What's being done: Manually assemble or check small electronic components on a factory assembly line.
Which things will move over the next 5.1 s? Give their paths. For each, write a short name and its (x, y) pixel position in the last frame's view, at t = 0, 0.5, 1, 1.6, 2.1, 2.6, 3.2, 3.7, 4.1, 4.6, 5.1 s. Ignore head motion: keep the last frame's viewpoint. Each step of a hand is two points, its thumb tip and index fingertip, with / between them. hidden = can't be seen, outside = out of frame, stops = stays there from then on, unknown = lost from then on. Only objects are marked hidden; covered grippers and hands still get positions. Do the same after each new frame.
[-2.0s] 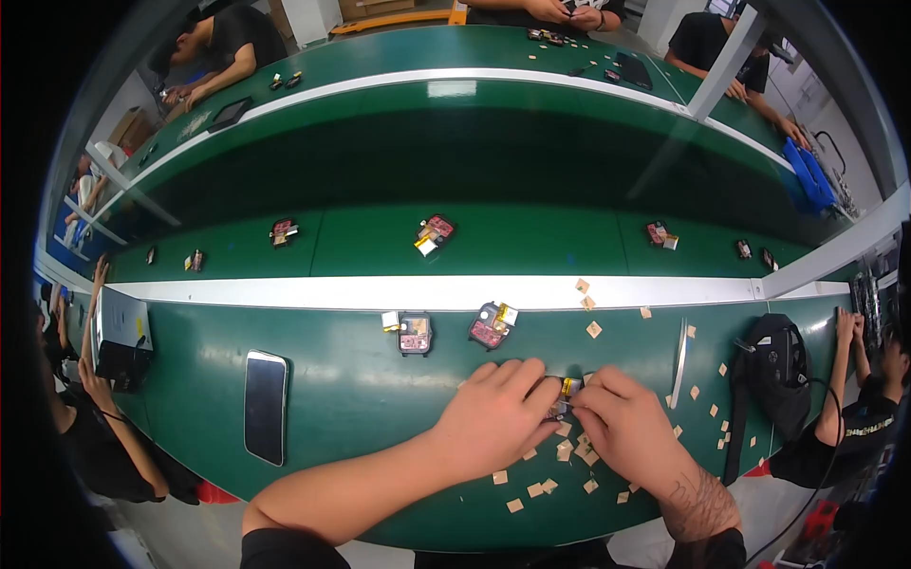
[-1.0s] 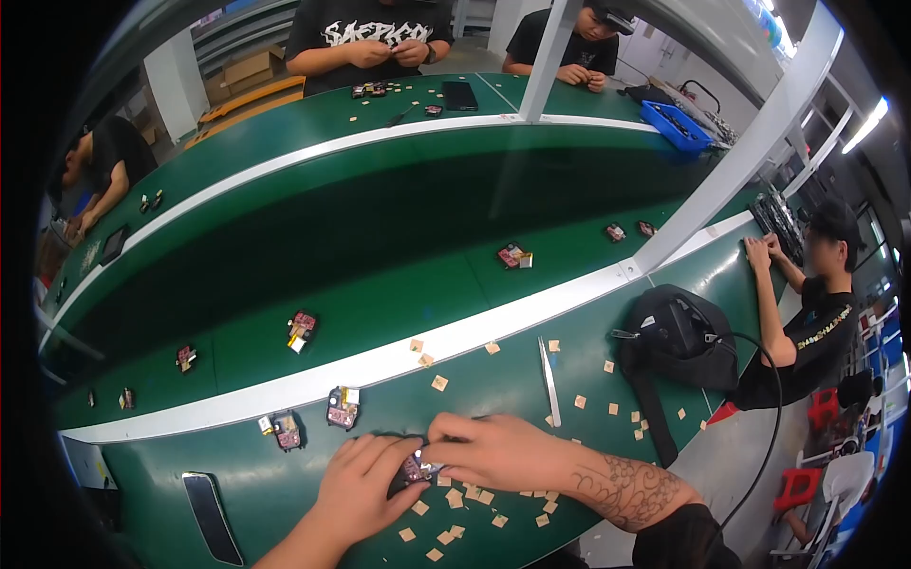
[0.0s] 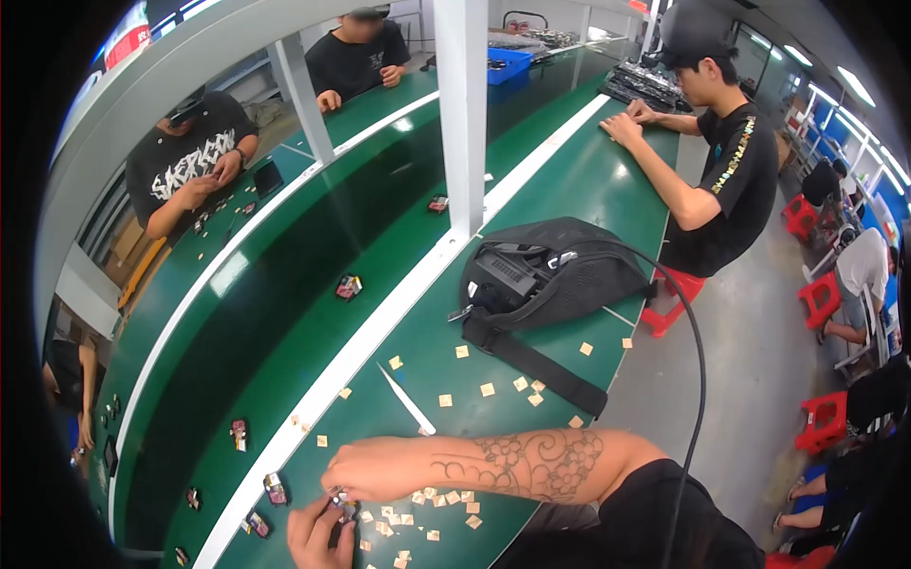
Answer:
black watch module with battery: (342, 504) (339, 505) (325, 515) (318, 518) (315, 519) (334, 509) (321, 495) (312, 346) (330, 315) (360, 269) (360, 269)
black watch module with battery: (349, 286) (349, 286) (349, 286) (349, 286) (349, 286) (349, 286) (349, 286) (349, 286) (349, 286) (429, 214) hidden
left hand: (347, 521)/(339, 506) (364, 520)/(348, 506) (372, 520)/(351, 508) (377, 520)/(354, 507) (375, 518)/(353, 505) (376, 520)/(363, 505) (348, 498)/(334, 480) (323, 346)/(317, 340) (400, 261)/(381, 247) (432, 233)/(432, 207) (532, 211)/(534, 198)
right hand: (350, 498)/(344, 494) (367, 499)/(351, 492) (368, 502)/(350, 495) (376, 497)/(359, 490) (366, 496)/(351, 490) (361, 488)/(350, 479) (346, 482)/(342, 475) (348, 422)/(347, 397) (512, 426)/(509, 414) stops

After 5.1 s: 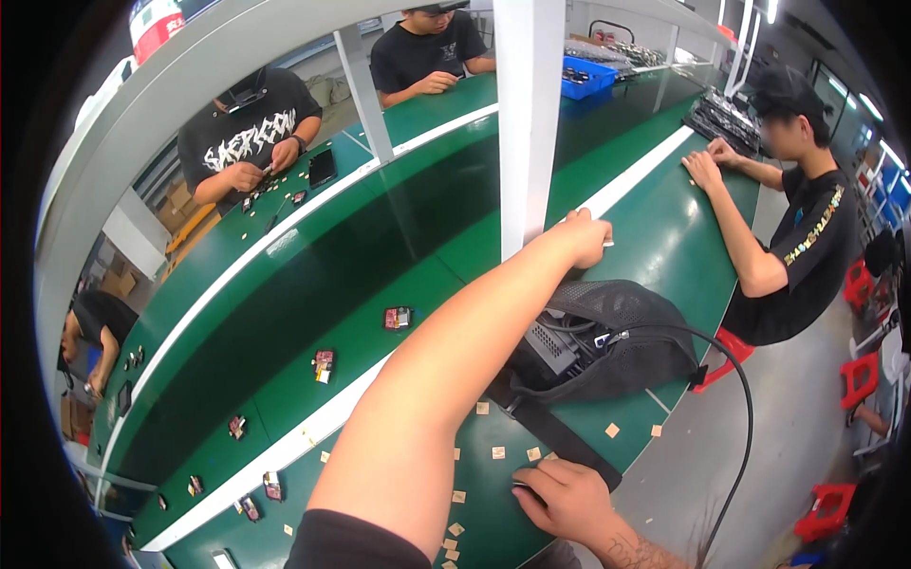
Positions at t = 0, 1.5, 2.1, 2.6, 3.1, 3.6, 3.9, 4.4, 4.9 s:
black watch module with battery: (605, 239) (314, 472) (301, 476) (289, 480) stops
black watch module with battery: (162, 502) (162, 502) (162, 502) (162, 502) (162, 502) (181, 488) (182, 485) (238, 515) (311, 546)
left hand: (598, 254)/(603, 239) (329, 488)/(327, 477) (392, 335)/(397, 308) (268, 425)/(270, 410) (223, 474)/(216, 465) (188, 481)/(180, 478) (187, 480)/(179, 481) (247, 516)/(242, 509) (335, 542)/(327, 531)
right hand: (519, 491)/(519, 481) (539, 481)/(539, 473) (553, 470)/(549, 464) (557, 466)/(552, 461) (545, 465)/(543, 454) (547, 465)/(544, 454) (561, 463)/(557, 456) (445, 474)/(428, 467) (362, 476)/(340, 470)

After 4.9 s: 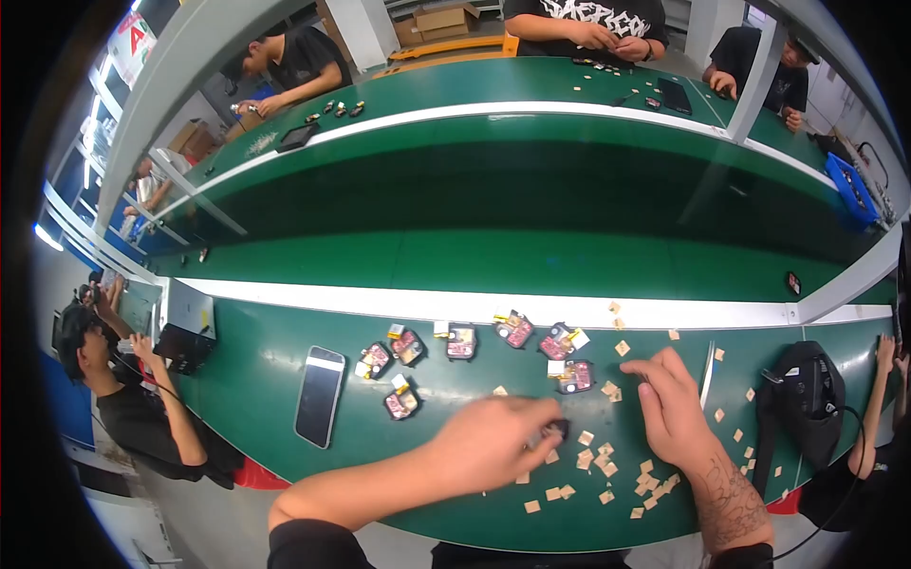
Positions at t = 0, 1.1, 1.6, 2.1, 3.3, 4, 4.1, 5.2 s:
black watch module with battery: (555, 430) (600, 419) (600, 416) (595, 410) stops
metal tweezers: hidden hidden (645, 426) (620, 425) (621, 436) (626, 426) (626, 426) hidden
left hand: (552, 432)/(549, 416) (585, 459)/(587, 423) (586, 455)/(588, 410) (577, 451)/(597, 411) (568, 446)/(587, 430) (583, 446)/(587, 427) (583, 446)/(588, 427) (584, 448)/(580, 430)
right hand: (644, 385)/(627, 365) (633, 454)/(629, 442) (638, 434)/(643, 418) (605, 433)/(617, 420) (618, 436)/(605, 410) (610, 432)/(603, 411) (610, 432)/(603, 411) (623, 435)/(600, 415)

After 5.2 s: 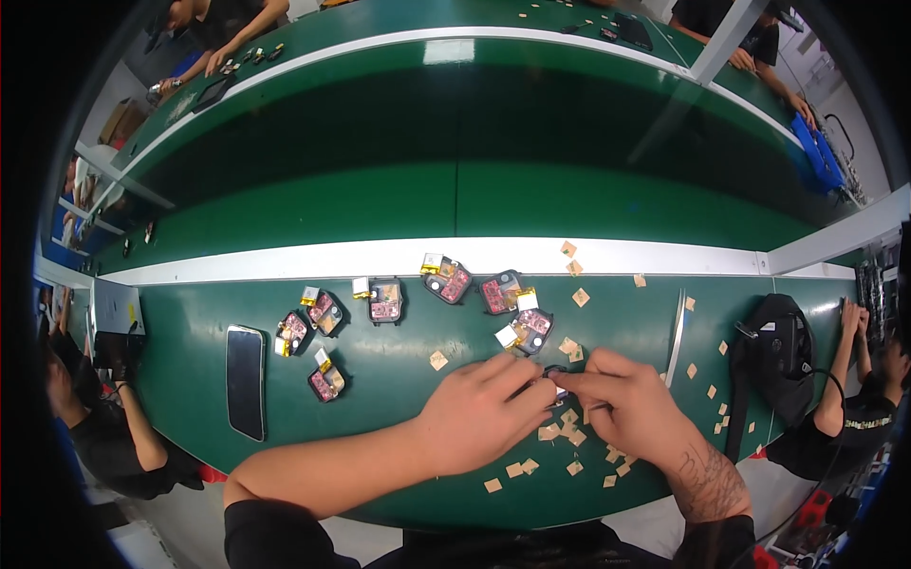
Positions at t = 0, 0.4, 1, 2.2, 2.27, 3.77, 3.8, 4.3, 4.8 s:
black watch module with battery: (503, 293) (503, 293) (503, 293) (507, 296) (508, 292) (537, 388) (537, 387) (556, 391) (551, 387)
black watch module with battery: (555, 384) (580, 399) (593, 389) (609, 173) stops
left hand: (543, 417)/(537, 398) (554, 417)/(555, 388) (546, 395)/(550, 372) (481, 311)/(517, 279) (480, 307)/(520, 273) (529, 417)/(570, 346) (529, 418)/(567, 346) (529, 425)/(544, 389) (528, 419)/(532, 403)
right hand: (586, 398)/(557, 378) (568, 398)/(569, 381) (567, 389)/(570, 376) (625, 318)/(604, 327) (616, 325)/(594, 324) (583, 397)/(582, 383) (586, 395)/(585, 383) (584, 400)/(586, 391) (585, 396)/(591, 387)

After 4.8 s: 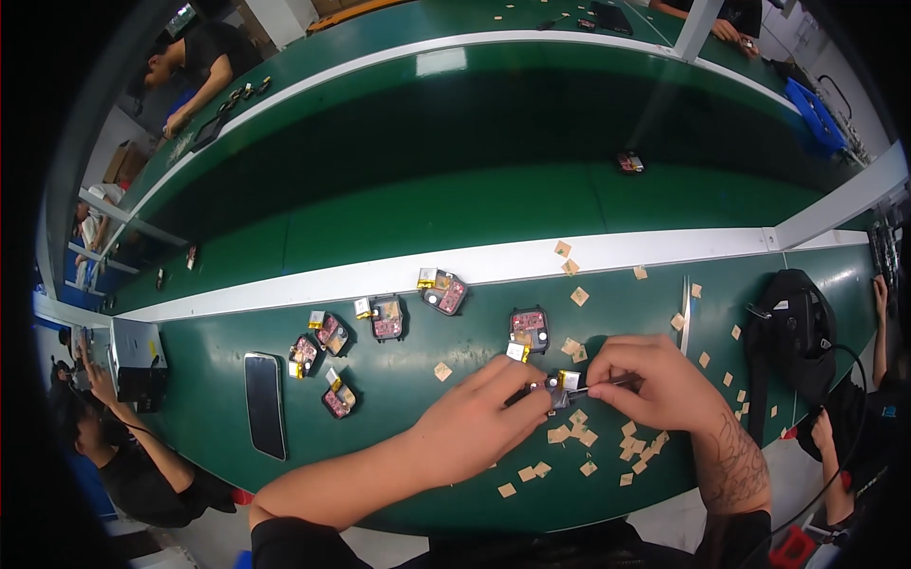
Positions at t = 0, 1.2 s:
right hand: (594, 395)/(600, 386) (596, 413)/(576, 395)

